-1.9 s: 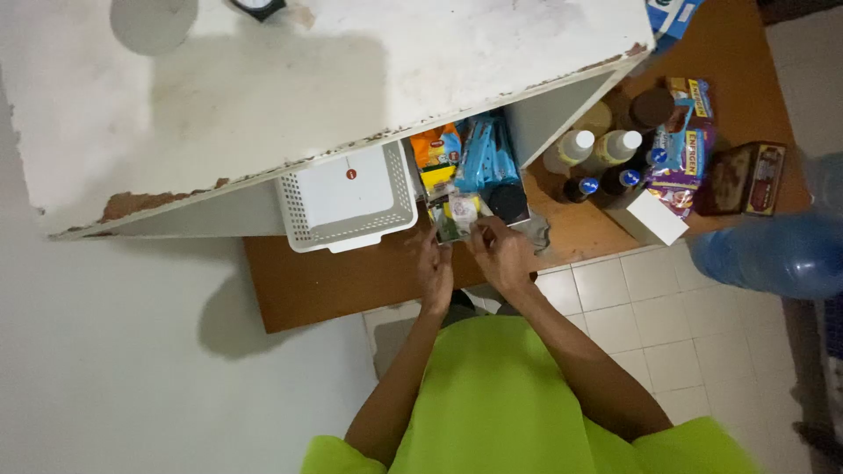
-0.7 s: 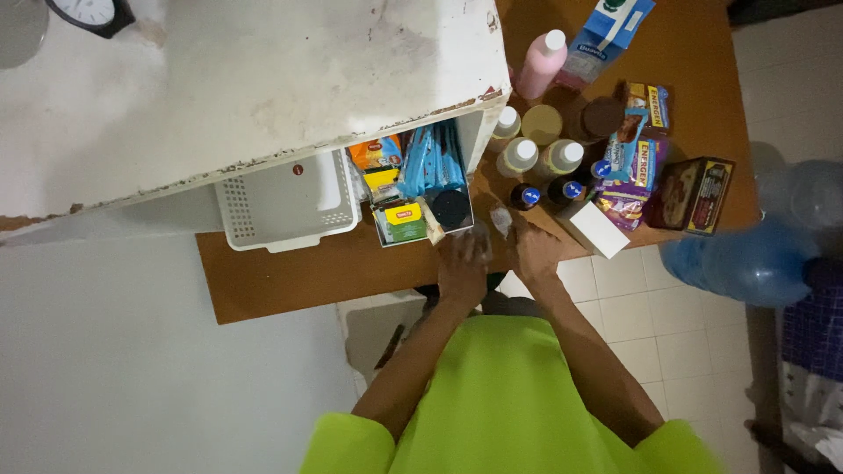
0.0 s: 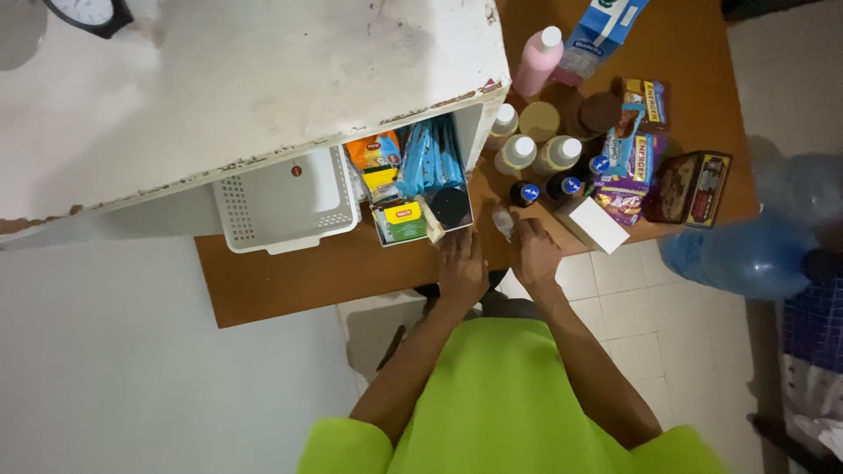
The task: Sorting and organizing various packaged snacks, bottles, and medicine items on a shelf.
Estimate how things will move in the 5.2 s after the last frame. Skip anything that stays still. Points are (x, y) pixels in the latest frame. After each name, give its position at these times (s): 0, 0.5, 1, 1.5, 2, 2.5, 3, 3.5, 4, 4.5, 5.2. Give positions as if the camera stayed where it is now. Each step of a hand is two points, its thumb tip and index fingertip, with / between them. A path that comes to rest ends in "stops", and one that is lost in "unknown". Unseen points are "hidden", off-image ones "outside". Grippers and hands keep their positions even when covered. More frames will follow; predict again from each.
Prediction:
small jar with black lid: (449, 204) (449, 204) (449, 204) (449, 204) (441, 210) (437, 214) (508, 237) (546, 234) stops
yellow and green Lipton tea packet: (403, 220) (403, 220) (403, 220) (403, 220) (403, 220) (403, 220) (403, 220) (403, 220) (403, 220) (403, 220) (385, 227)
left hand: (484, 261)/(474, 232) (509, 258)/(497, 220) (503, 265)/(496, 227) (404, 272)/(398, 246) (399, 268)/(389, 238) (414, 266)/(414, 226) (445, 247)/(442, 213) (508, 269)/(516, 233) (503, 263)/(506, 232) (402, 263)/(384, 231) (401, 279)/(381, 237)
right hand: (518, 234)/(517, 221) (521, 237)/(524, 217) (514, 252)/(509, 223) (442, 243)/(445, 233) (438, 237)/(445, 197) (425, 233)/(440, 199) (487, 248)/(519, 226) (529, 242)/(562, 223) (528, 256)/(565, 233) (427, 247)/(428, 229) (394, 237)/(406, 226)

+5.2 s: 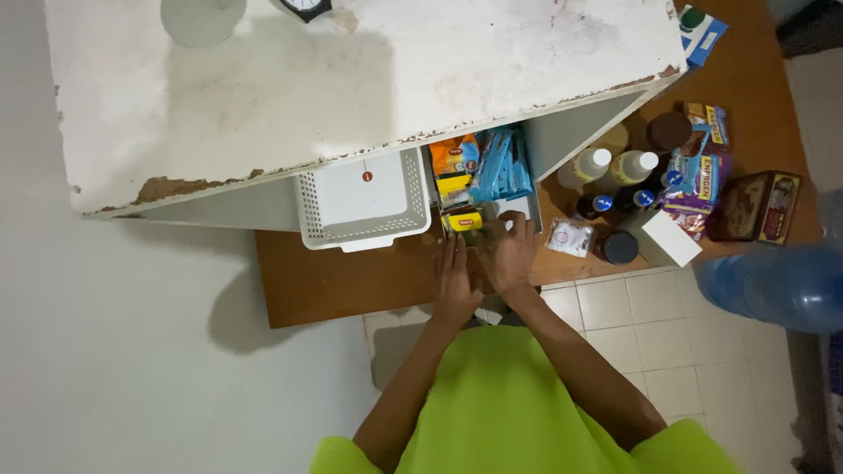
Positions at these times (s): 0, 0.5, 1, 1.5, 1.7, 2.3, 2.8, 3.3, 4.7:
yellow and green Lipton tea packet: (465, 225) (492, 218) (550, 219) (556, 210) (548, 204) (543, 191) stops
left hand: (476, 278)/(458, 235) (491, 254)/(483, 218) (540, 247)/(536, 213) (555, 242)/(555, 211) (546, 244)/(545, 216) (493, 250)/(493, 220) (484, 268)/(450, 223) (471, 261)/(447, 223) (467, 262)/(447, 221)
right hand: (476, 234)/(488, 224) (509, 225)/(512, 223) (563, 227)/(565, 219) (565, 221)/(557, 222) (556, 216)/(550, 217) (567, 219)/(565, 220) (480, 236)/(482, 206) (473, 233)/(478, 224) (469, 232)/(474, 231)

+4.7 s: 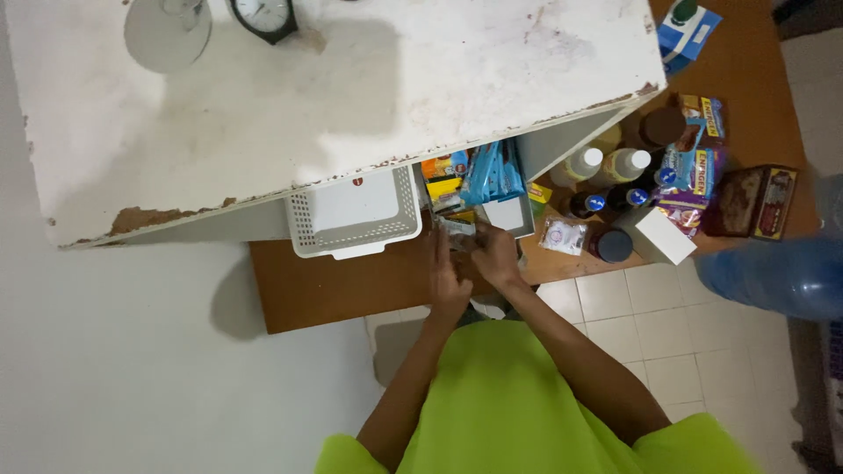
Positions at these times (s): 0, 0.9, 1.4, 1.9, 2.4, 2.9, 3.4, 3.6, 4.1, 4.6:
pale green sachet: (458, 233) (522, 230) (555, 219) (542, 208) (543, 199) (537, 194) stops
yellow and green Lipton tea packet: hidden (457, 228) (457, 228) (457, 228) (457, 228) (457, 228) (452, 233) (455, 232) (451, 233) (488, 237)
left hand: (462, 269)/(441, 228) (512, 230)/(497, 211) (545, 230)/(530, 210) (534, 249)/(523, 225) (518, 252)/(512, 230) (458, 255)/(447, 235) (455, 265)/(431, 224) (451, 267)/(431, 224) (448, 261)/(428, 219) (472, 242)/(467, 226)
right hand: (463, 238)/(468, 236) (532, 234)/(530, 236) (566, 223)/(559, 225) (549, 213)/(542, 214) (551, 220)/(544, 216) (536, 245)/(540, 232) (455, 240)/(463, 209) (458, 234)/(468, 211) (459, 233)/(465, 228) (498, 237)/(499, 236)

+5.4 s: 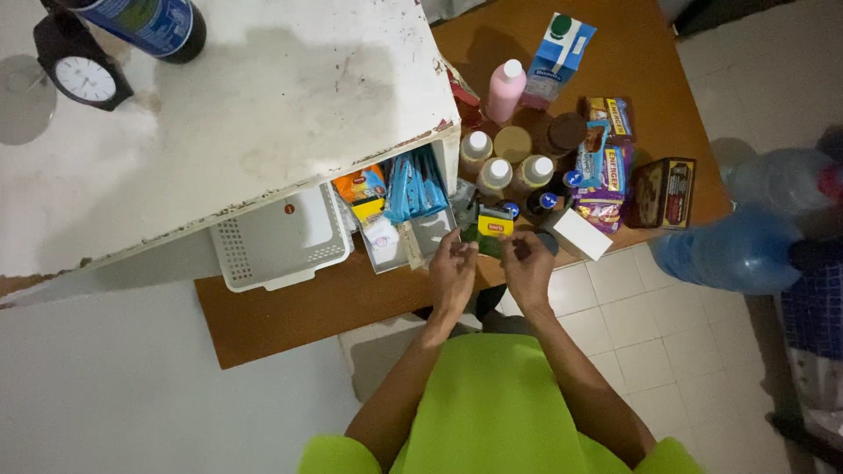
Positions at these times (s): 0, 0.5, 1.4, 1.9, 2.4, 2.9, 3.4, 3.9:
yellow and green Lipton tea packet: (494, 232) (480, 222) (472, 222) stops
white sachet with purple print: (382, 236) (382, 236) (382, 236) (382, 236) (382, 245) (379, 245) (372, 247) (407, 250)
left hand: (475, 245)/(460, 229) (449, 266)/(441, 250) (424, 283)/(421, 268) (389, 285)/(369, 263) (391, 284)/(369, 249) (386, 284)/(374, 244) (383, 276)/(358, 253) (407, 279)/(394, 258)
right hand: (503, 239)/(505, 241) (487, 229)/(491, 227) (479, 245)/(487, 231) (435, 269)/(433, 254) (388, 260)/(394, 237) (386, 254)/(389, 247) (385, 253)/(384, 247) (416, 255)/(420, 255)

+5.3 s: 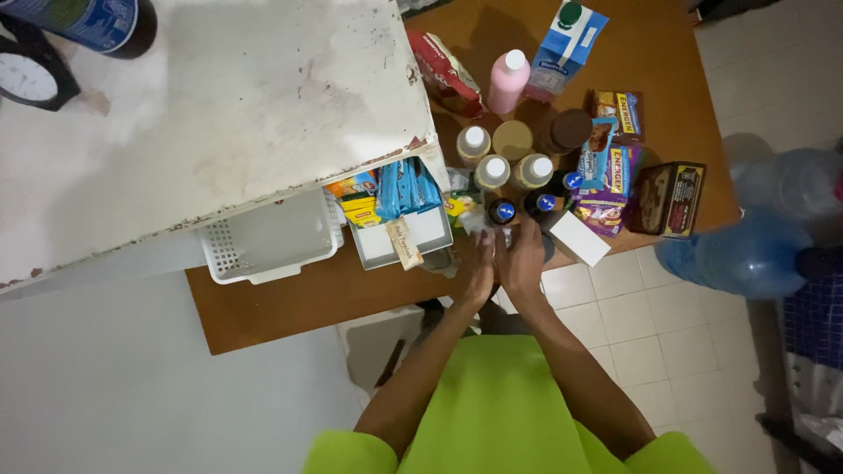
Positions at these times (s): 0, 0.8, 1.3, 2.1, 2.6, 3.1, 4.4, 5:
long beige sachet: (403, 244) (403, 244) (403, 244) (395, 246) (438, 243) (474, 216) (459, 235) (459, 235)
yellow Lipton tea packets: (361, 211) (361, 211) (361, 211) (361, 211) (361, 211) (361, 211) (358, 216) (366, 233)
left hand: (486, 240)/(480, 228) (489, 227)/(487, 213) (497, 261)/(486, 231) (373, 280)/(366, 256) (392, 272)/(388, 250) (431, 272)/(427, 248) (336, 240)/(336, 221) (345, 247)/(339, 224)
right hand: (499, 229)/(514, 221) (507, 211)/(521, 190) (504, 215)/(518, 185) (401, 267)/(404, 251) (428, 271)/(440, 257) (472, 239)/(481, 230) (368, 240)/(372, 197) (375, 247)/(377, 229)

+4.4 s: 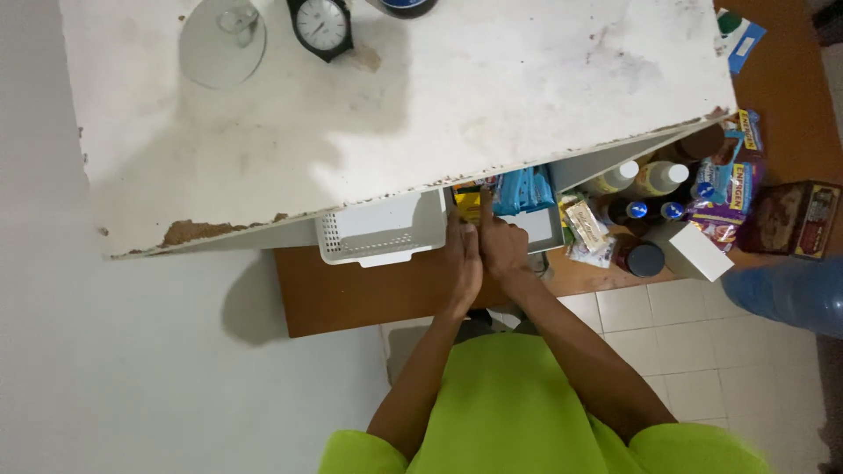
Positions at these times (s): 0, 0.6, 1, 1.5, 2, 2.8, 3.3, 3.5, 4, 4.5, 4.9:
yellow Lipton tea packets: (468, 205) (476, 223) (490, 234) (589, 244) (606, 217) (574, 207) stops
grey sachet: hidden hidden hidden (468, 195) (468, 195) (468, 195) (468, 195) (468, 195) (468, 195) (470, 212) (474, 219)
left hand: (469, 225)/(455, 208) (474, 233)/(458, 211) (489, 243)/(476, 220) (575, 244)/(564, 244) (588, 239)/(570, 225) (536, 261)/(529, 246) (494, 273)/(489, 255) (489, 274)/(488, 258) (485, 277)/(486, 267) (510, 289)/(493, 277) (504, 275)/(493, 270)
right hand: (479, 230)/(491, 186) (488, 237)/(491, 220) (505, 244)/(507, 233) (604, 237)/(606, 234) (614, 227)/(623, 218) (589, 228)/(603, 204) (520, 254)/(520, 234) (508, 233)/(511, 221) (480, 224)/(490, 187) (484, 228)/(485, 210) (489, 240)/(491, 234)

